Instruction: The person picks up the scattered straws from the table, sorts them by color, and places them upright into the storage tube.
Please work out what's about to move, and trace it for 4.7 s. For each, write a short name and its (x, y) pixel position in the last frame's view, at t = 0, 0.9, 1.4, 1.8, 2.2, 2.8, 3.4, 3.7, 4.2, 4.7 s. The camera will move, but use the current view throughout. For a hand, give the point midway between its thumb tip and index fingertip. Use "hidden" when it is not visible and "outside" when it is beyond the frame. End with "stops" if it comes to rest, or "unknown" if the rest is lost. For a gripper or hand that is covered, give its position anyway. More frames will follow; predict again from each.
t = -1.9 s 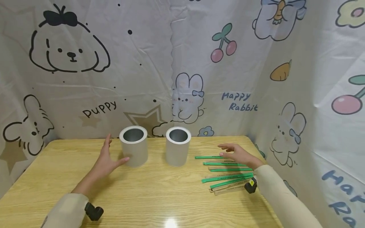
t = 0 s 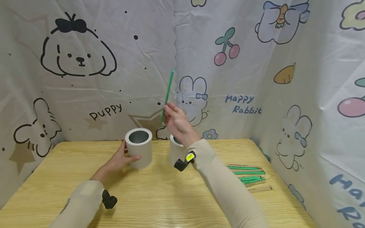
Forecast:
green wrapped straw: (168, 97) (129, 132) stops
green wrapped straw: (237, 168) (237, 168) (237, 168) (233, 167) (233, 167) (225, 145) (174, 106) (149, 102) (137, 121) (130, 132)
right hand: (167, 106) (168, 119) (216, 148) (230, 164) (230, 166) (223, 145) (174, 112) (151, 108) (142, 118) (173, 127)

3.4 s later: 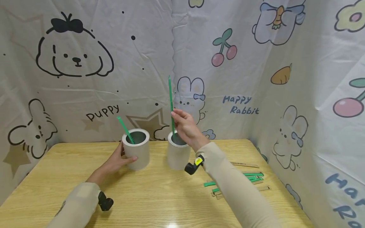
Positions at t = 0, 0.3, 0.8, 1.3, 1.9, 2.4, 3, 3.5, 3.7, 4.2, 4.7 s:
green wrapped straw: (172, 106) (147, 103) (135, 122) (128, 133) stops
green wrapped straw: (246, 174) (246, 174) (246, 174) (246, 174) (246, 174) (240, 174) (239, 176) (235, 164) (228, 154) (175, 121) (141, 107)
right hand: (172, 113) (149, 108) (139, 118) (171, 128) (223, 156) (231, 170) (231, 173) (229, 163) (222, 151) (175, 119) (142, 104)

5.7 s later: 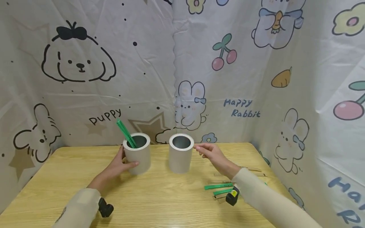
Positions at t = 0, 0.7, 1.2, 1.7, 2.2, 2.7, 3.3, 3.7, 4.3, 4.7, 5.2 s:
green wrapped straw: (228, 186) (233, 184) (234, 185) (231, 170) (188, 134) (145, 109) (129, 140) stops
green wrapped straw: (226, 191) (226, 191) (226, 191) (226, 191) (226, 191) (226, 191) (226, 191) (226, 191) (226, 191) (226, 191) (237, 187)
right hand: (194, 147) (230, 182) (233, 184) (230, 170) (190, 139) (147, 115) (150, 124) (181, 135) (220, 165) (235, 181) (234, 185)

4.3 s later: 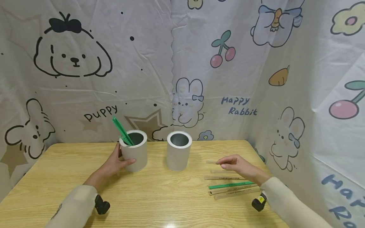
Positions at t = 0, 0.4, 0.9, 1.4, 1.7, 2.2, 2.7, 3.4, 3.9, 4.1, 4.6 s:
green wrapped straw: (236, 185) (236, 185) (234, 185) (226, 167) (197, 141) (148, 112) (130, 122) (126, 133) stops
right hand: (217, 162) (231, 178) (230, 182) (221, 163) (195, 141) (151, 113) (136, 117) (161, 132) (185, 147) (193, 150) (206, 153)

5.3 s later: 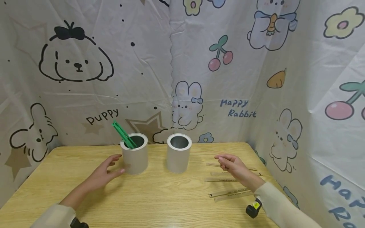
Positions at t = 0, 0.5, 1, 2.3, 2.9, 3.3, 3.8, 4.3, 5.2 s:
brown paper-wrapped straw: (230, 181) (230, 181) (230, 181) (230, 181) (229, 179) (229, 180) (223, 152) (189, 109) (172, 138)
left hand: (125, 161) (132, 165) (151, 166) (173, 150) (177, 149) stops
right hand: (215, 157) (223, 161) (228, 166) (228, 177) (226, 179) (227, 179) (221, 153) (190, 114) (208, 150)

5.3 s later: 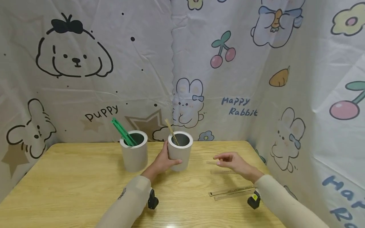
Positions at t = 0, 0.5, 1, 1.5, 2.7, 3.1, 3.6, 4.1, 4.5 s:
brown paper-wrapped straw: (235, 191) (234, 190) (231, 181) (202, 118) (170, 135) stops
brown paper-wrapped straw: (241, 194) (241, 194) (241, 194) (241, 194) (241, 194) (241, 194) (239, 194) (227, 164) (200, 126)
right hand: (214, 159) (229, 188) (227, 176) (201, 118) (215, 159) (231, 187) (233, 193) (220, 161) (196, 121)

